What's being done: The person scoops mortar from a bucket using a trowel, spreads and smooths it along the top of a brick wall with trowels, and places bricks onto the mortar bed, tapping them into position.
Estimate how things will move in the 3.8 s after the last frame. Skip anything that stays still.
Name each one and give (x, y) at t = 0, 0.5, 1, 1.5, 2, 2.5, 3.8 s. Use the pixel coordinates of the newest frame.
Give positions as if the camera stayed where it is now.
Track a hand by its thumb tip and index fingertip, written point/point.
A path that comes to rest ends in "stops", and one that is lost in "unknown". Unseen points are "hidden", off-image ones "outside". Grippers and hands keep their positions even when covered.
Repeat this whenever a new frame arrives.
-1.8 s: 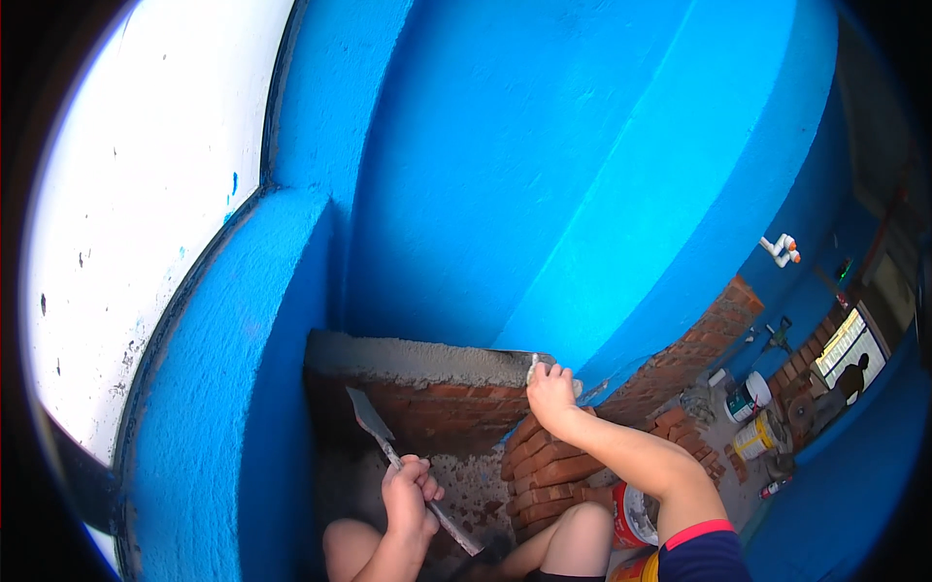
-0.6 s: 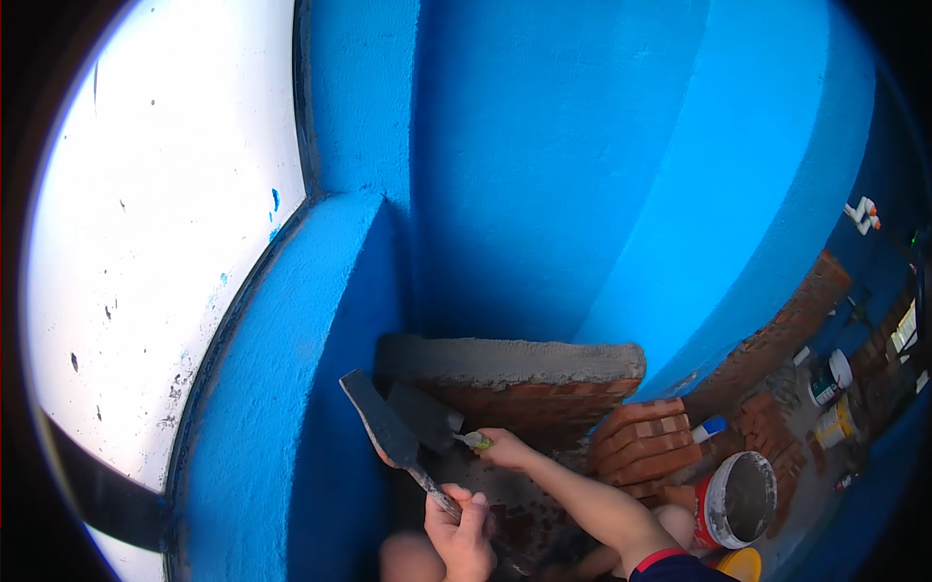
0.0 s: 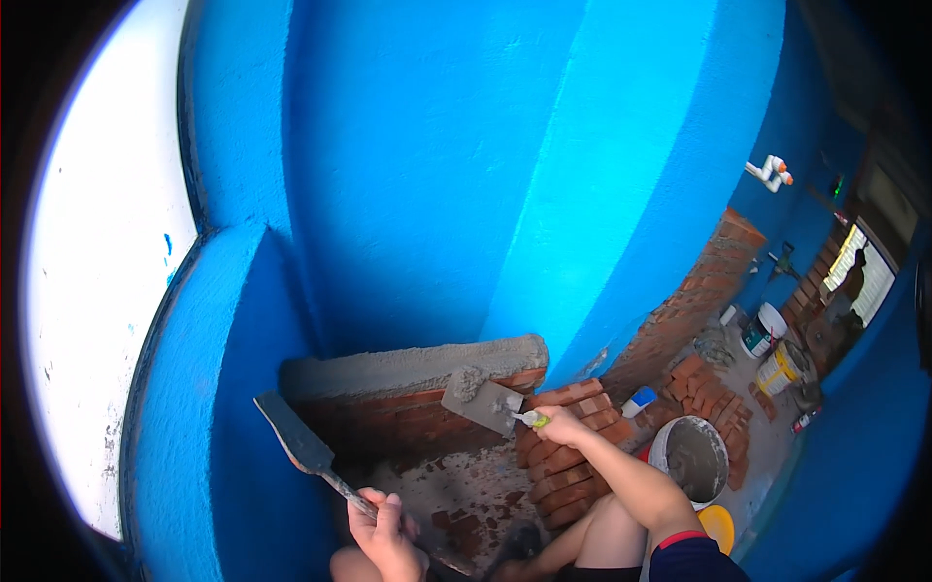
long metal brick cleaver trowel: (329, 476) (357, 463) (361, 462) (521, 430) (699, 428) (715, 453) (670, 429)
wide trowel with green handle: (495, 407) (555, 390) (699, 487) (685, 504) (701, 505) stops
red brick: hidden hidden hidden hidden hidden (605, 452) (415, 387)
left hand: (390, 494)/(379, 498) (410, 487)/(400, 487) (406, 482)/(395, 483) (535, 454)/(529, 470) (692, 436)/(679, 443) (572, 469)/(578, 444) (417, 429)/(412, 344)
right hand: (536, 433)/(528, 420) (591, 426)/(583, 410) (704, 491)/(698, 488) (693, 517)/(693, 512) (650, 488)/(647, 486) (674, 479)/(668, 492) (640, 472)/(637, 485)

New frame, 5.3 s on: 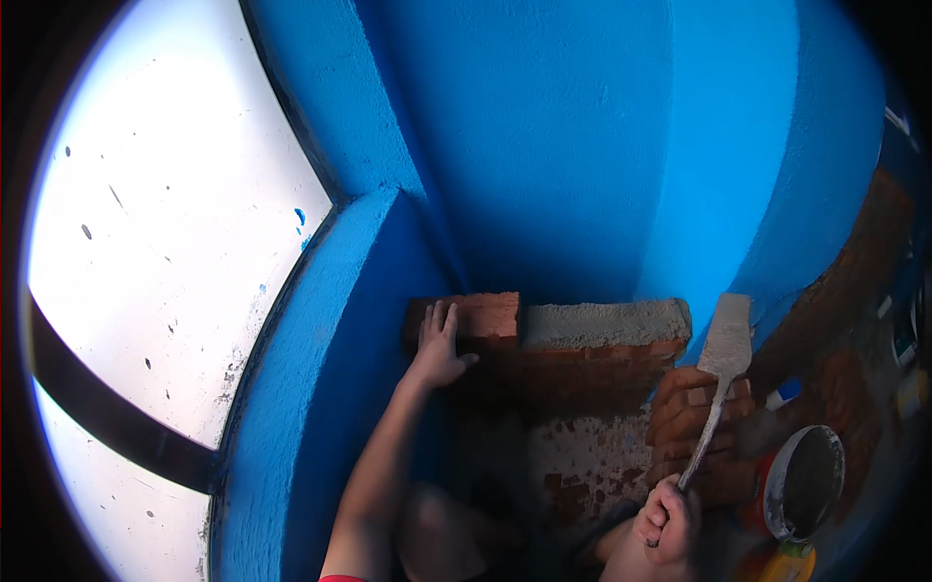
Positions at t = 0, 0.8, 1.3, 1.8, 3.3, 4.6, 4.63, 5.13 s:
long metal brick cleaver trowel: (721, 390) (488, 307) (469, 315) (485, 304) (482, 369) (576, 356) (573, 360) (514, 366)
left hand: (472, 361)/(455, 303) (475, 382)/(458, 327) (468, 381)/(455, 329) (471, 380)/(453, 332) (583, 479)/(593, 463) (576, 485)/(574, 477) (576, 486)/(574, 478) (569, 482)/(573, 469)
right hand: (671, 488)/(664, 496) (529, 380)/(533, 350) (509, 374)/(508, 345) (530, 378)/(535, 357) (517, 376)/(537, 363) (592, 390)/(582, 405) (589, 392)/(578, 407) (509, 409)/(507, 430)

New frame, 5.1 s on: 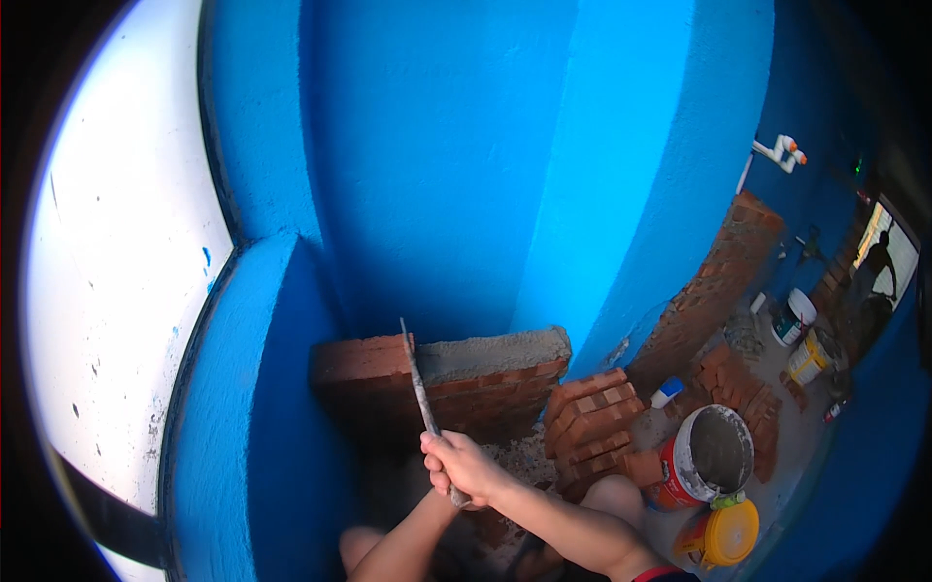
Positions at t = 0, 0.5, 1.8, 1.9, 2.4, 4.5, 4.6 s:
long metal brick cleaver trowel: (421, 396) (493, 399) (579, 363) (552, 363) (617, 360) (468, 353) (469, 352)
orange-red brick: (601, 422) (601, 422) (598, 445) (579, 441) (487, 333) (451, 349) (451, 349)
left hand: (488, 499)/(487, 488) (486, 487)/(489, 472) (583, 470)/(578, 425) (571, 475)/(562, 429) (479, 373)/(488, 307) (424, 371)/(415, 329) (423, 370)/(415, 328)
right hand: (424, 434)/(427, 455) (504, 469)/(513, 488) (583, 442)/(578, 451) (568, 462)/(567, 466) (609, 450)/(602, 464) (472, 404)/(478, 380) (471, 405)/(477, 381)

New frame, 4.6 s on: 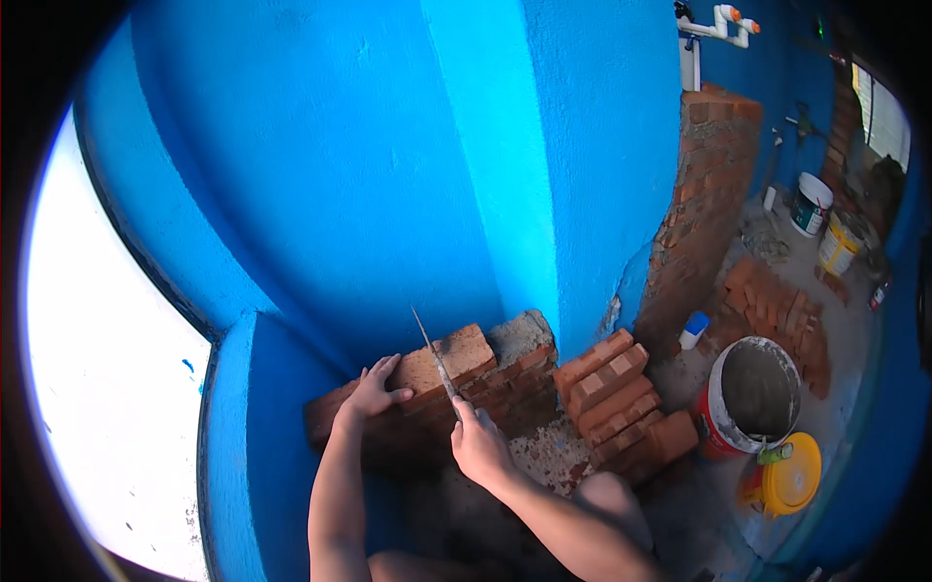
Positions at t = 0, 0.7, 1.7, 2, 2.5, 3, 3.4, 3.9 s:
long metal brick cleaver trowel: (441, 371) (440, 372) (515, 350) (508, 356) (519, 362) (636, 318) (680, 323) (664, 323)
red half brick: (673, 435) (673, 435) (612, 449) (610, 451) (510, 451) (489, 480) (492, 460) (521, 322)
left hand: (414, 395)/(399, 353) (601, 435)/(606, 412) (587, 471)/(599, 419) (597, 479)/(605, 429) (473, 463)/(505, 448) (463, 459)/(515, 446) (487, 451)/(495, 410) (524, 345)/(513, 287)
right hand: (457, 425)/(459, 398) (488, 474)/(496, 453) (526, 464)/(536, 444) (516, 464)/(525, 451) (555, 473)/(559, 450) (620, 420)/(613, 408) (651, 400)/(644, 393) (635, 399)/(630, 393)

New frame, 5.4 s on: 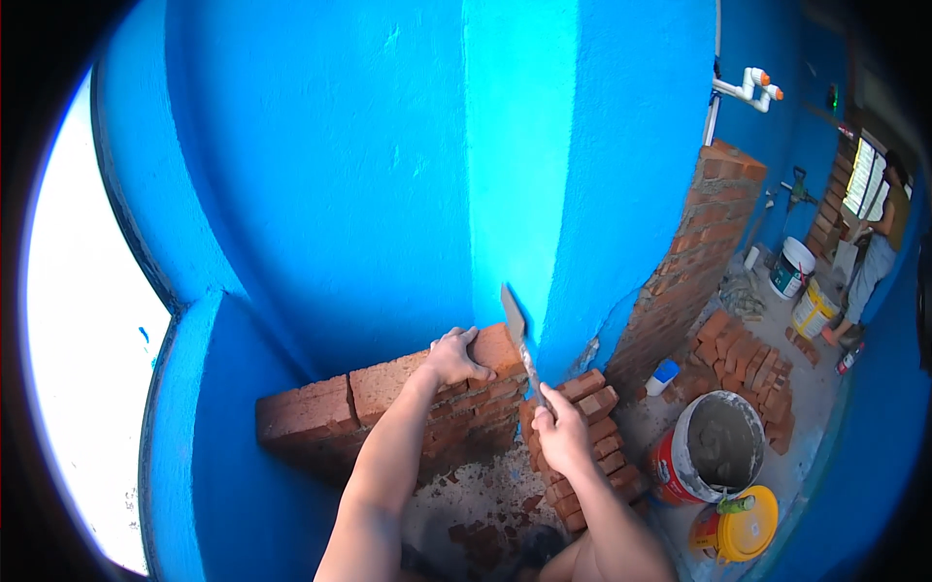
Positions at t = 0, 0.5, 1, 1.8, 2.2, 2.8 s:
long metal brick cleaver trowel: (526, 356) (519, 357) (526, 358) (546, 452) (562, 436) (565, 425)
left hand: (492, 377)/(472, 324) (489, 378)/(472, 325) (493, 377)/(474, 323) (471, 553)/(462, 519) (477, 531)/(467, 504) (486, 516)/(470, 501)
right hand: (539, 405)/(544, 381) (539, 402)/(539, 382) (549, 404)/(550, 384) (560, 481)/(546, 502) (581, 455)/(570, 477) (592, 445)/(584, 467)

